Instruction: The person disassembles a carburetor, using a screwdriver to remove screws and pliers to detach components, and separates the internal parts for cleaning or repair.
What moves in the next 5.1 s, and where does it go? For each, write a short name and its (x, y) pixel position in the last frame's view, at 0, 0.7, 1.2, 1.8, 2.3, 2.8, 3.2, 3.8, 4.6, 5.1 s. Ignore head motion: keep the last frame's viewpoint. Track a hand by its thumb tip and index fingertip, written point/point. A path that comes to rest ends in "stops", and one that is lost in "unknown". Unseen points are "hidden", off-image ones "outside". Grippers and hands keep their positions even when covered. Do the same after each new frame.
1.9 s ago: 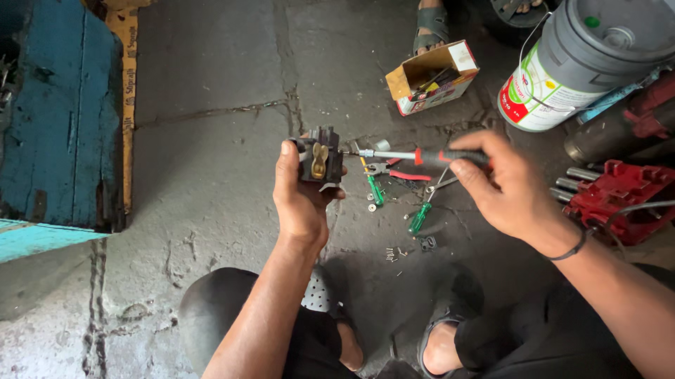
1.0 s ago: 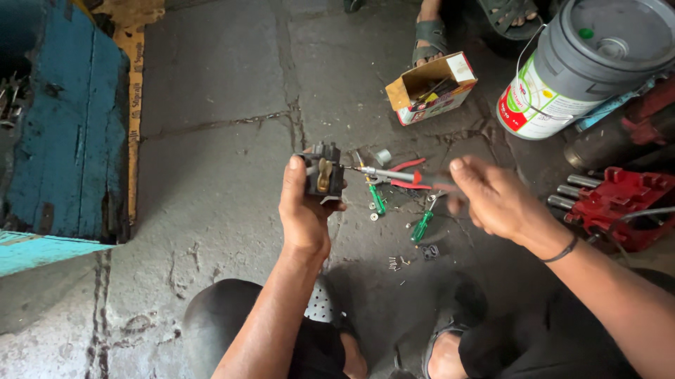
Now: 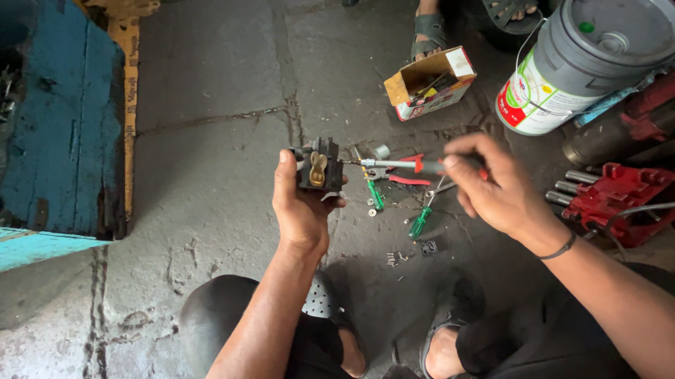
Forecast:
black carburetor body: (319, 168) (318, 167) (317, 167) (310, 166) (350, 177) (385, 196) (382, 193) (341, 174) (352, 166) (356, 160)
red and grey screwdriver: (422, 165) (423, 172) (421, 177) (437, 153) (440, 189) (437, 195) (433, 200) (422, 211) (413, 266) (420, 278)
small metal screw: hidden (346, 161) (346, 161) (346, 158) (368, 177) (386, 193) (399, 204) (392, 207) hidden hidden
left hand: (282, 156)/(318, 155) (283, 156)/(314, 150) (279, 154)/(315, 153) (263, 153)/(319, 149) (312, 158)/(352, 156) (364, 176)/(389, 171) (369, 165)/(382, 177) (316, 143)/(344, 155) (320, 135)/(356, 151) (325, 127)/(361, 146)
right hand: (451, 164)/(450, 158) (457, 171)/(458, 173) (453, 186)/(453, 192) (457, 172)/(437, 157) (425, 208)/(425, 204) (410, 202)/(414, 212) (402, 208)/(409, 207) (396, 213)/(398, 215) (407, 271)/(413, 266) (411, 275)/(409, 277)

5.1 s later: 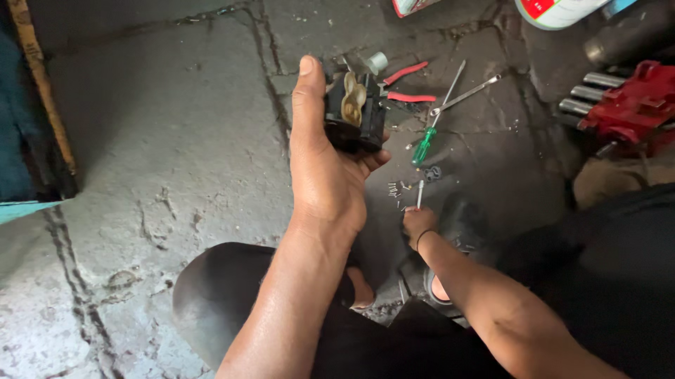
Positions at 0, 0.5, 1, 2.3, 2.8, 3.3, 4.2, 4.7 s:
black carburetor body: (353, 111) (350, 110) (354, 110) (316, 114) (318, 115) (320, 112) (340, 114) (344, 116)
red and grey screwdriver: (417, 208) (416, 204) (411, 197) (496, 99) (465, 133) (465, 134) (472, 139) (474, 131)
left hand: (300, 64)/(356, 84) (299, 63)/(355, 89) (302, 63)/(362, 92) (233, 98)/(312, 78) (242, 96)/(315, 83) (246, 93)/(325, 76) (297, 108)/(329, 69) (309, 121)/(330, 66)
right hand: (407, 206)/(405, 208) (402, 202)/(402, 202) (400, 190)/(397, 191) (522, 127)/(501, 66) (487, 159)/(463, 117) (486, 158)/(463, 117) (497, 116)/(455, 159) (487, 132)/(458, 147)

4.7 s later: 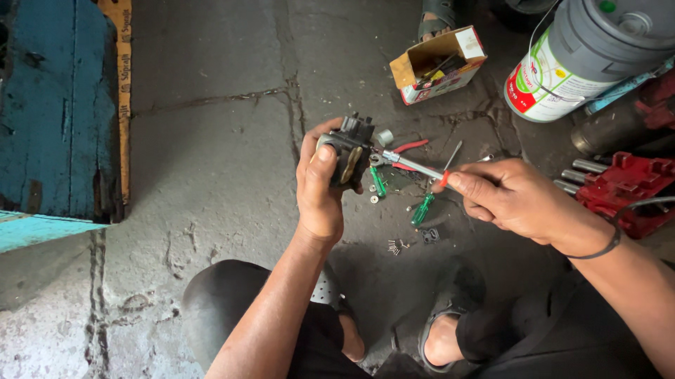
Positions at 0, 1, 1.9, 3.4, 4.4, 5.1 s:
black carburetor body: (348, 154) (335, 156) (332, 153) (333, 155) (328, 157) (333, 163)
red and grey screwdriver: (447, 179) (432, 166) (435, 158) (437, 151) (425, 160) (426, 165)
left hand: (324, 151)/(343, 123) (307, 142)/(327, 132) (299, 141)/(325, 128) (301, 141)/(328, 132) (289, 136)/(328, 144) (299, 138)/(335, 150)
right hand: (455, 179)/(437, 192) (459, 184)/(448, 159) (462, 181)/(455, 158) (484, 155)/(480, 135) (453, 174)/(459, 157) (452, 176)/(463, 158)

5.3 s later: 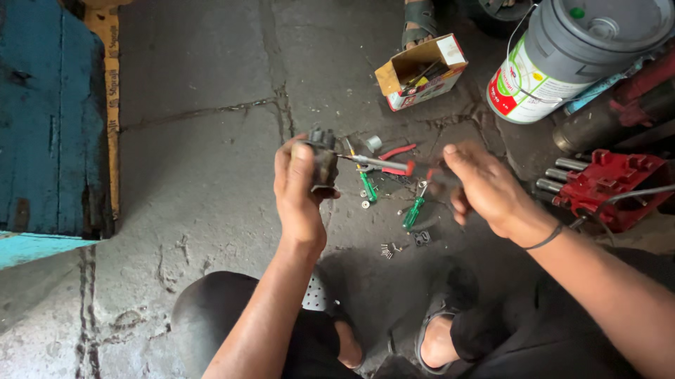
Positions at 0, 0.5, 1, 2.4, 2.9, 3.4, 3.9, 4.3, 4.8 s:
black carburetor body: (321, 163) (321, 171) (328, 181) (330, 168) stops
red and grey screwdriver: (413, 169) (414, 162) (407, 172) (443, 152) (446, 152) (436, 153) (436, 152) (434, 156) (436, 161)
left hand: (298, 152)/(308, 139) (293, 149)/(314, 151) (310, 154)/(324, 162) (282, 149)/(340, 151) (281, 149)/(339, 149) (280, 151)/(331, 152) stops
right hand: (445, 154)/(440, 167) (442, 159)/(448, 145) (427, 179)/(437, 154) (496, 140)/(501, 131) (501, 138)/(504, 131) (487, 136)/(486, 135) (476, 149)/(473, 126) (470, 153)/(479, 126) (472, 154)/(470, 133)

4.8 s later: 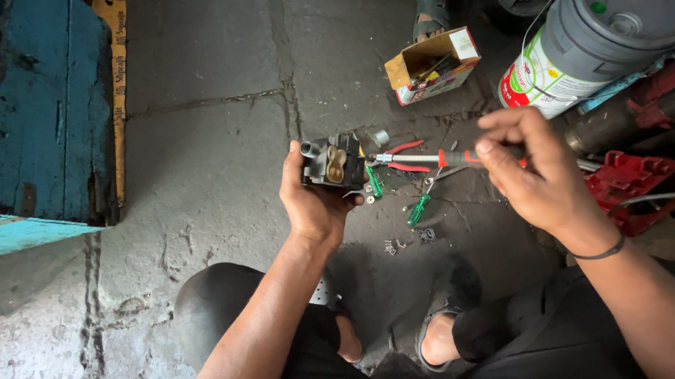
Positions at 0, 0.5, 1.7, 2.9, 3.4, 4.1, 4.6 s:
black carburetor body: (334, 163) (333, 164) (374, 182) (357, 148) (354, 146) (380, 164) (382, 173)
red and grey screwdriver: (446, 158) (463, 131) (438, 182) (420, 254) (442, 139) (447, 185) (443, 186)
left hand: (290, 146)/(336, 152) (288, 146)/(337, 150) (339, 154)/(378, 167) (308, 130)/(362, 136) (306, 125)/(358, 132) (337, 139)/(387, 131) (357, 157)/(396, 142)
right hand: (484, 152)/(483, 129) (503, 135)/(479, 135) (409, 193)/(419, 191) (407, 250)/(407, 253) (421, 138)/(419, 127) (400, 200)/(412, 152) (401, 209)/(420, 163)

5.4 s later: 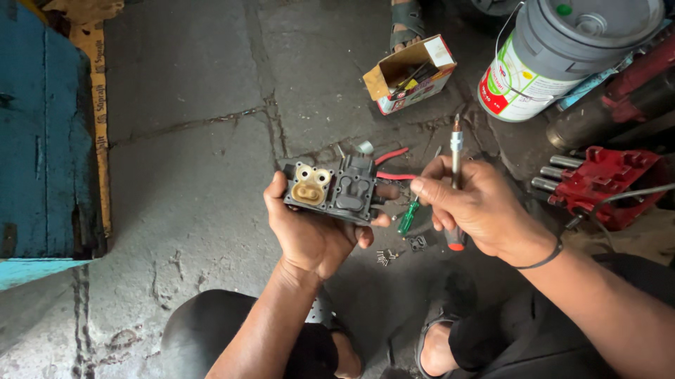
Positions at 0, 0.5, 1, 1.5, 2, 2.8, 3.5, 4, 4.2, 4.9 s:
black carburetor body: (331, 189) (366, 204) (368, 206) (379, 213) (357, 209) (350, 208) (354, 211) (345, 207) (335, 193) (302, 189)
red and grey screwdriver: (457, 184) (439, 198) (422, 202) (431, 206) (415, 193) (434, 203) (426, 220) (411, 199) (434, 159) (406, 284)
left hand: (271, 166)/(363, 157) (312, 164)/(399, 192) (335, 169)/(361, 178) (373, 203)/(381, 186) (336, 186)/(359, 188) (329, 184)/(353, 185) (337, 185)/(355, 186) (326, 177)/(349, 179) (311, 170)/(332, 166) (278, 175)/(297, 154)
right hand: (419, 186)/(423, 194) (400, 211)/(387, 180) (384, 207)/(392, 204) (399, 211)/(405, 204) (410, 204)/(410, 177) (420, 204)/(420, 183) (408, 210)/(405, 189) (405, 203)/(399, 180) (423, 172)/(424, 153) (407, 286)/(404, 286)

